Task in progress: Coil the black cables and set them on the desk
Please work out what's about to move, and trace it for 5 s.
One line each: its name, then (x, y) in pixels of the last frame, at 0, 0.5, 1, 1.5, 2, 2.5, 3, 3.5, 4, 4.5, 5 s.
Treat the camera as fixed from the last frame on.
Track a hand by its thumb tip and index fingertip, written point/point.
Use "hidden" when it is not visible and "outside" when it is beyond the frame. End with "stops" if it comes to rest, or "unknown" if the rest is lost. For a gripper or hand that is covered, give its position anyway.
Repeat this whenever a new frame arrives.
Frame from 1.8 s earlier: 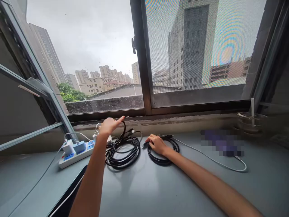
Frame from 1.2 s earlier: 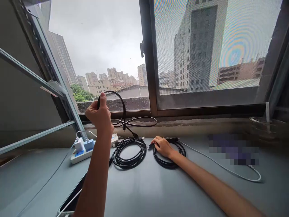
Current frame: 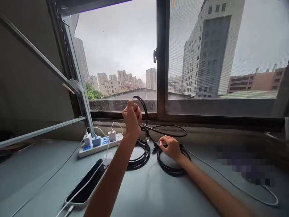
black HDMI cable: (149, 124) (160, 126) (168, 103) (168, 108) (185, 126) (189, 145) (188, 145) (196, 142) (218, 148) (195, 129) (183, 132)
left hand: (134, 99)/(130, 113) (144, 103)/(145, 120) (118, 97)/(120, 113) (101, 98)/(102, 107) (122, 101)/(133, 117) (169, 114)/(181, 131) (175, 119)/(186, 120) (179, 112)/(177, 140) (193, 133)/(185, 94) (175, 115)/(177, 117) (161, 109)/(155, 123)
right hand: (161, 142)/(160, 144) (159, 131)/(155, 121) (237, 84)/(220, 97) outside/(287, 76) unknown

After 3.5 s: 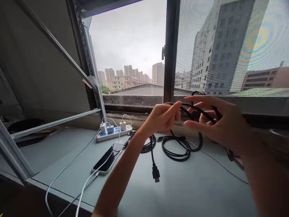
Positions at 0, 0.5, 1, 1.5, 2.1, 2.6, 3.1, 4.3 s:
black HDMI cable: (192, 125) (209, 130) (194, 118) (184, 120) (209, 114) (201, 102) (182, 110) (183, 114)
left hand: (181, 103)/(178, 124) (190, 119)/(187, 89) (179, 107)/(180, 109) (167, 101)/(162, 112) (191, 124)/(188, 146) (186, 113)/(188, 116) (168, 103)/(171, 102) (167, 98)/(166, 109)
right hand: (186, 118)/(187, 101) (200, 111)/(202, 88) (199, 105)/(198, 89) (187, 108)/(189, 96) (211, 103)/(220, 78) (207, 102)/(224, 77) (188, 104)/(195, 89) (193, 100)/(194, 98)

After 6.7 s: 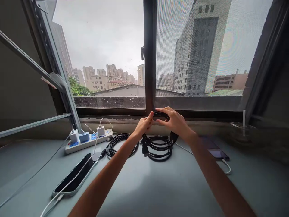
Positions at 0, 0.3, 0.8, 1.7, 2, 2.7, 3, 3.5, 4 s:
black HDMI cable: (159, 131) (158, 144) (160, 146) (159, 146) (159, 148) stops
left hand: (154, 112)/(150, 124) (156, 132)/(152, 137) (151, 140)/(154, 135) (152, 141)/(154, 136) (153, 143)/(154, 138) (152, 139)/(155, 138) (142, 135)/(140, 135) (139, 140)/(136, 138) (140, 142)/(138, 139)
right hand: (158, 121)/(156, 110) (163, 135)/(155, 130) (162, 139)/(157, 135) (158, 136)/(159, 135) (163, 133)/(164, 133) (165, 133)/(166, 134) (166, 131)/(168, 135) (167, 133)/(169, 136) (167, 133)/(169, 137)

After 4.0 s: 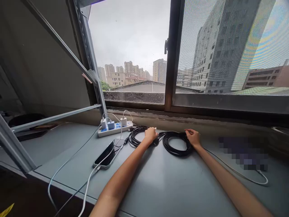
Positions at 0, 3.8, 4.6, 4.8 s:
black HDMI cable: (143, 137) (198, 107) (196, 117) (208, 125)
left hand: (157, 133)/(154, 130) (156, 92)/(163, 102) (180, 94)/(189, 106) (187, 97)/(193, 106)
right hand: (185, 128)/(186, 132) (253, 76)/(253, 61) (183, 115)/(179, 90) (193, 104)/(187, 87)

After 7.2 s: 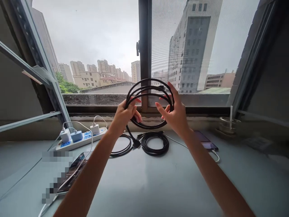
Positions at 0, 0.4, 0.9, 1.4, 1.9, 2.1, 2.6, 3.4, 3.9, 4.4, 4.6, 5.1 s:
black HDMI cable: (149, 105) (146, 114) (152, 115) (150, 123) (147, 119) (150, 118) (152, 120) (151, 115) (152, 116) (150, 110) (148, 109) (151, 116)
left hand: (140, 98)/(141, 103) (142, 103)/(136, 110) (135, 91)/(134, 112) (144, 99)/(136, 116) (141, 98)/(126, 116) (139, 96)/(124, 116) (139, 100)/(128, 117) (142, 102)/(134, 115) (140, 103)/(133, 117) (135, 98)/(125, 113) (135, 99)/(124, 113) (143, 100)/(136, 113)
right hand: (158, 104)/(167, 83) (154, 107)/(154, 91) (160, 103)/(155, 93) (156, 105)/(151, 100) (154, 107)/(159, 110) (154, 110)/(162, 118) (155, 110)/(155, 118) (156, 107)/(154, 108) (156, 107)/(155, 109) (158, 106)/(159, 111) (159, 105)/(160, 111) (164, 120)/(156, 97)

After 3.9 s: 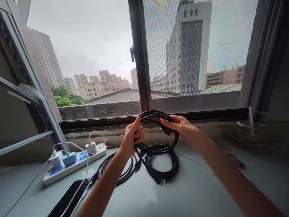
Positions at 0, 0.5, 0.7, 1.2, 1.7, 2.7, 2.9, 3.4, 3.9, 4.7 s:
black HDMI cable: (156, 133) (153, 128) (150, 127) (156, 136) (162, 150) (164, 160) (165, 160) (162, 159) stops
left hand: (140, 117)/(133, 134) (131, 116)/(122, 134) (132, 116)/(120, 134) (143, 113)/(136, 130) (155, 138)/(152, 137) (151, 152)/(152, 143) (156, 150)/(153, 140) (178, 174)/(171, 170) (172, 178)/(170, 172) (177, 171)/(166, 174)
right hand: (161, 121)/(159, 122) (164, 122)/(165, 126) (165, 120)/(166, 126) (174, 143)/(160, 110) (167, 135)/(160, 131) (171, 154)/(167, 146) (170, 153)/(165, 142) (180, 157)/(174, 155) (175, 163)/(170, 161) (175, 161)/(176, 162)

